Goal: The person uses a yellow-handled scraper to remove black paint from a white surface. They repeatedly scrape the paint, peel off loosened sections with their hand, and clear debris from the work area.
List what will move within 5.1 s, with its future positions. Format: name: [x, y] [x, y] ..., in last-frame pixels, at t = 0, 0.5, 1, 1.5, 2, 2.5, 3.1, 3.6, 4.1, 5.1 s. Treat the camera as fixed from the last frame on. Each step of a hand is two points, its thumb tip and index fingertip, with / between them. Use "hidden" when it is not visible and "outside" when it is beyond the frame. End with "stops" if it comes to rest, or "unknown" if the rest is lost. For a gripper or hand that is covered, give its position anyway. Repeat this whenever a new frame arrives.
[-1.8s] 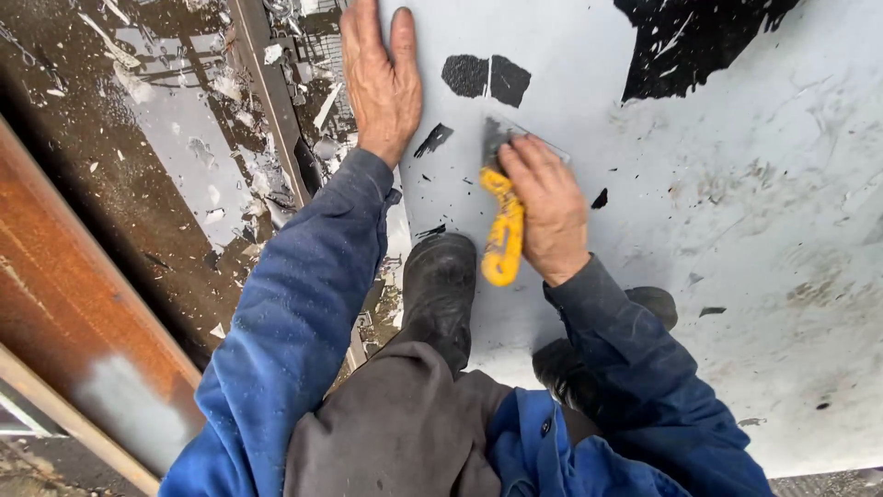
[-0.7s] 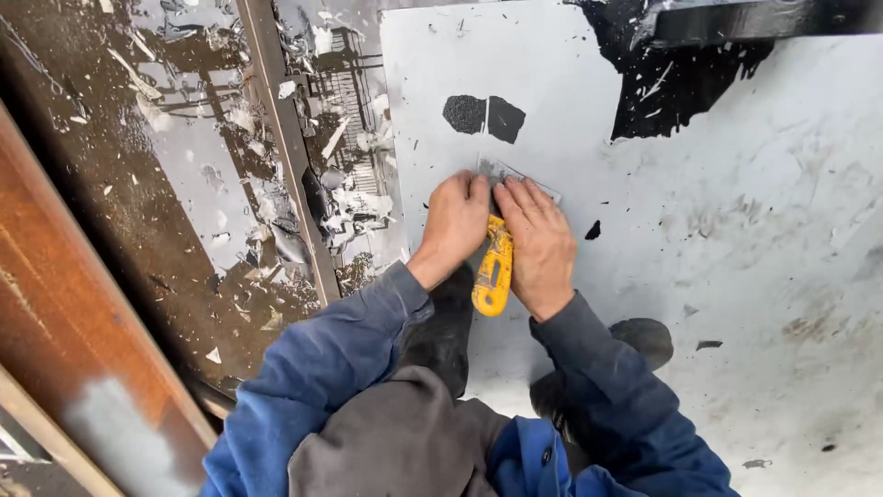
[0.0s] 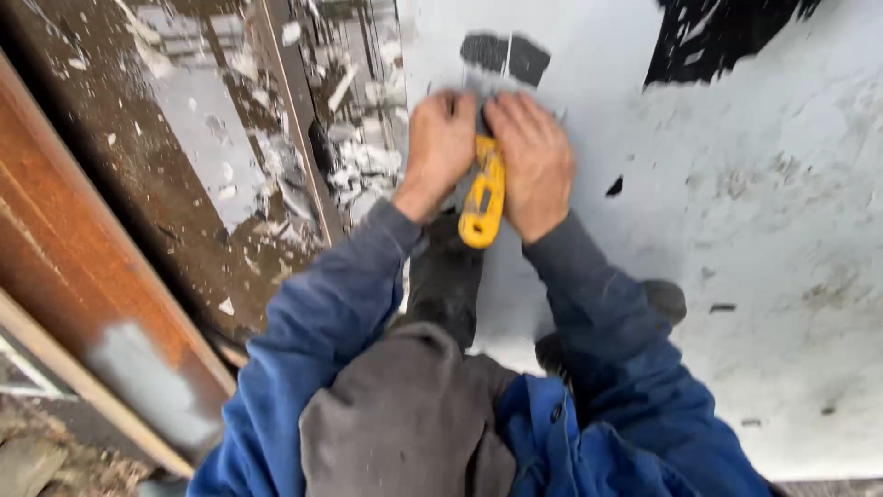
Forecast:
yellow-handled scraper: [487, 163] [470, 164] [460, 149] [459, 131] [453, 159] [441, 136] [443, 131] [446, 116] [463, 155] [473, 122]
left hand: [468, 105]/[466, 113] [461, 76]/[457, 88] [460, 75]/[457, 90] [464, 64]/[454, 74] [459, 64]/[447, 80] [448, 76]/[438, 90] [467, 58]/[454, 69] [467, 49]/[456, 58] [477, 54]/[466, 64] [496, 64]/[487, 66]
right hand: [495, 145]/[493, 107] [487, 144]/[483, 104] [483, 147]/[479, 100] [485, 122]/[480, 81] [480, 139]/[477, 88] [468, 147]/[464, 96] [473, 138]/[475, 87] [476, 125]/[479, 73] [491, 138]/[492, 88] [494, 138]/[499, 92]

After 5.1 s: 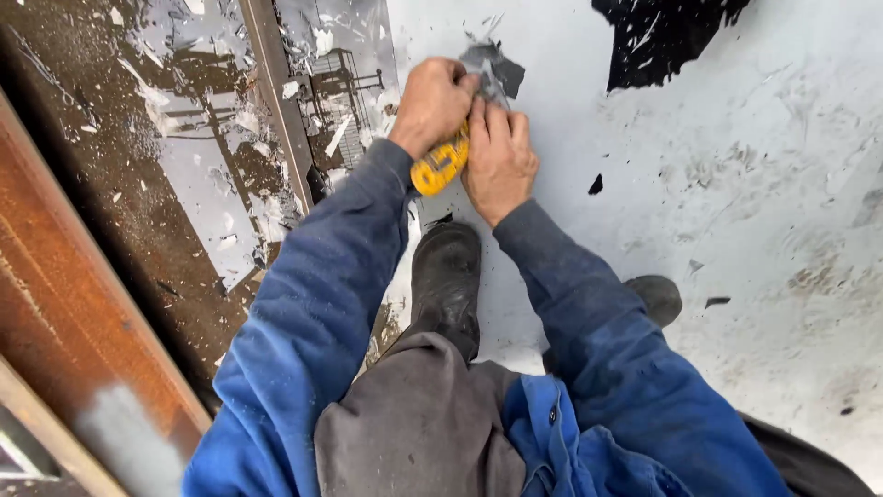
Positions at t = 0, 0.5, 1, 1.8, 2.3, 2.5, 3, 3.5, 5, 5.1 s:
yellow-handled scraper: [458, 133] [470, 166] [487, 170] [483, 158] [474, 177] [476, 174] [474, 168] [470, 153] [489, 113] [493, 127]
left hand: [474, 80]/[466, 83] [474, 108]/[462, 120] [473, 104]/[464, 125] [464, 88]/[457, 111] [462, 107]/[456, 119] [463, 107]/[456, 118] [467, 100]/[457, 114] [472, 92]/[464, 105] [472, 60]/[462, 82] [477, 53]/[468, 74]
right hand: [479, 145]/[479, 102] [484, 159]/[487, 113] [493, 153]/[489, 121] [490, 141]/[485, 109] [484, 151]/[480, 123] [487, 154]/[482, 126] [487, 150]/[483, 121] [487, 147]/[485, 115] [501, 110]/[494, 84] [504, 108]/[498, 74]

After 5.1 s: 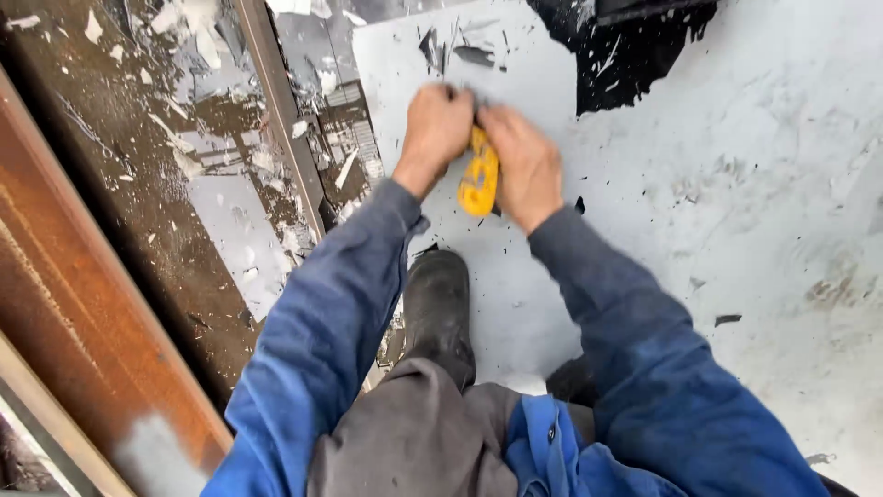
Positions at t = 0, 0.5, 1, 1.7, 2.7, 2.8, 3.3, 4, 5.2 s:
yellow-handled scraper: [481, 149] [440, 126] [404, 125] [448, 32] [428, 61] [452, 51] [442, 89] [536, 124] [530, 80]
left hand: [462, 81]/[457, 101] [461, 147]/[448, 113] [404, 167]/[381, 128] [406, 153]/[374, 124] [408, 156]/[382, 129] [408, 157]/[380, 131] [407, 166]/[393, 151] [511, 126]/[503, 90] [510, 79]/[523, 65]
right hand: [487, 130]/[477, 100] [460, 101]/[447, 71] [408, 98]/[386, 72] [412, 44]/[421, 32] [398, 75]/[404, 74] [403, 72]/[409, 69] [410, 114]/[416, 116] [541, 128]/[567, 75] [539, 99]/[583, 54]

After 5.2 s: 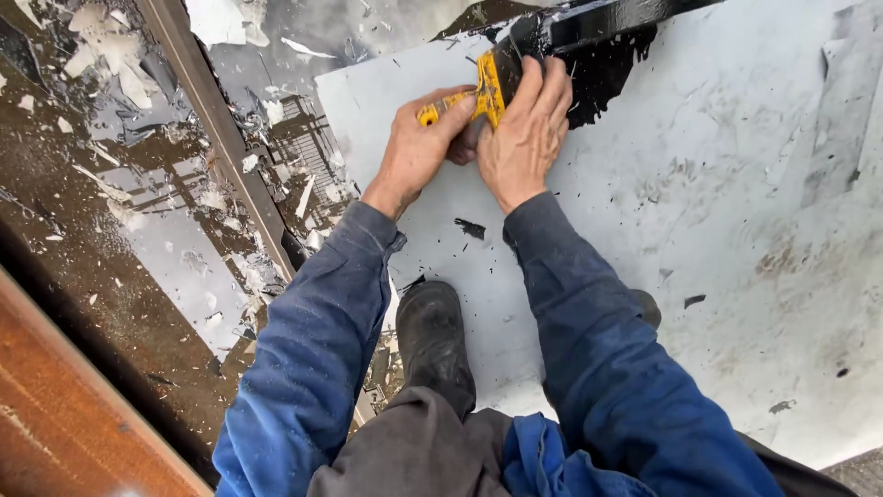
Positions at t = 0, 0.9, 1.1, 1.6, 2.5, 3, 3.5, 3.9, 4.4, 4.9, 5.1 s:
yellow-handled scraper: [484, 94] [493, 87] [491, 89] [474, 68] [475, 213] [422, 165] [458, 177] [476, 172] [473, 133] [466, 116] [485, 121]
left hand: [465, 97]/[476, 81] [469, 110]/[483, 83] [465, 112]/[478, 85] [447, 117]/[461, 69] [438, 249]/[457, 210] [390, 204]/[400, 167] [456, 220]/[457, 205] [462, 195]/[485, 242] [435, 92]/[448, 121] [424, 75]/[441, 106] [404, 48]/[411, 79]
right hand: [495, 110]/[532, 65] [508, 115]/[546, 44] [507, 112]/[544, 40] [502, 93]/[536, 6] [485, 216]/[542, 153] [522, 168]/[553, 121] [495, 191]/[521, 153] [492, 192]/[513, 146] [493, 145]/[510, 94] [483, 130]/[502, 83] [505, 144]/[522, 96]

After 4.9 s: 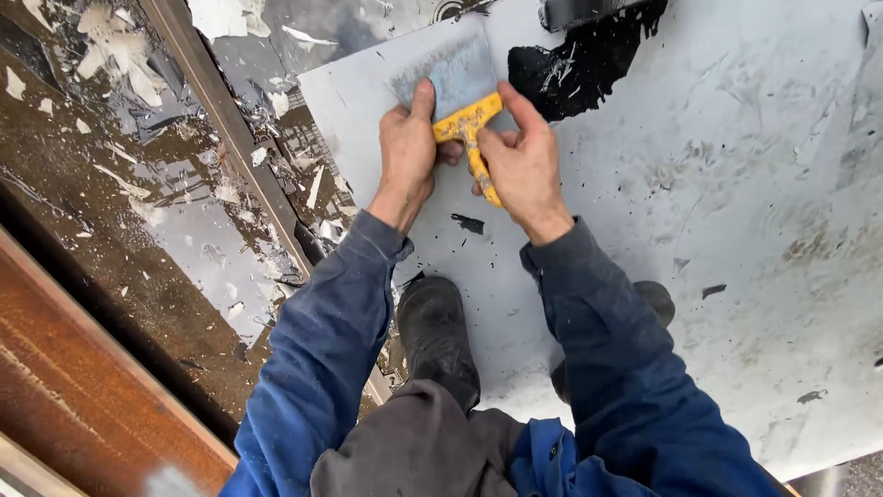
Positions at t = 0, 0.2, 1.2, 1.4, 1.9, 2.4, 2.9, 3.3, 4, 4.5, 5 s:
yellow-handled scraper: [466, 120] [484, 125] [488, 244] [490, 246] [489, 248] [488, 245] [499, 164] [544, 82] [450, 76] [440, 87] outside
left hand: [423, 82]/[442, 112] [401, 56]/[410, 86] [470, 24]/[461, 32] [482, 34]/[469, 30] [464, 27]/[453, 24] [464, 32]/[456, 37] [426, 0]/[414, 13] outside outside outside outside
right hand: [482, 134]/[501, 87] [504, 147]/[521, 99] [507, 262]/[505, 253] [510, 265]/[507, 257] [510, 264]/[507, 256] [508, 261]/[505, 253] [538, 186]/[529, 164] [574, 111]/[580, 80] [446, 76]/[430, 42] [432, 85]/[417, 56] [446, 3]/outside

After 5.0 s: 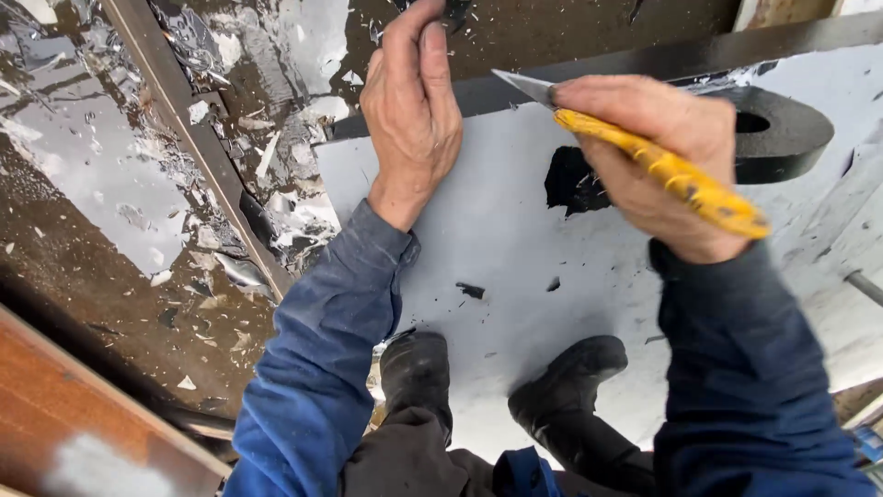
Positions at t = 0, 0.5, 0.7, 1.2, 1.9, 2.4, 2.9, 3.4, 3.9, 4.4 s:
yellow-handled scraper: [607, 135] [625, 124] [579, 114] [584, 141] [554, 107] [569, 98] [620, 5] [574, 55] [566, 101] [756, 69]
left hand: [439, 38]/[439, 12] [460, 28]/[457, 19] [460, 27]/[457, 19] [455, 34]/[451, 24] [447, 20]/[444, 8] [454, 24]/[448, 21] [452, 17]/[446, 17] [453, 21]/[447, 20] [456, 28]/[449, 31] [504, 65]/[475, 67]
right hand: [568, 144]/[558, 116] [607, 128]/[555, 93] [581, 128]/[531, 89] [593, 133]/[534, 103] [536, 119]/[505, 92] [553, 95]/[537, 70] [583, 48]/[581, 14] [570, 60]/[560, 44] [576, 98]/[557, 71] [723, 56]/[737, 32]

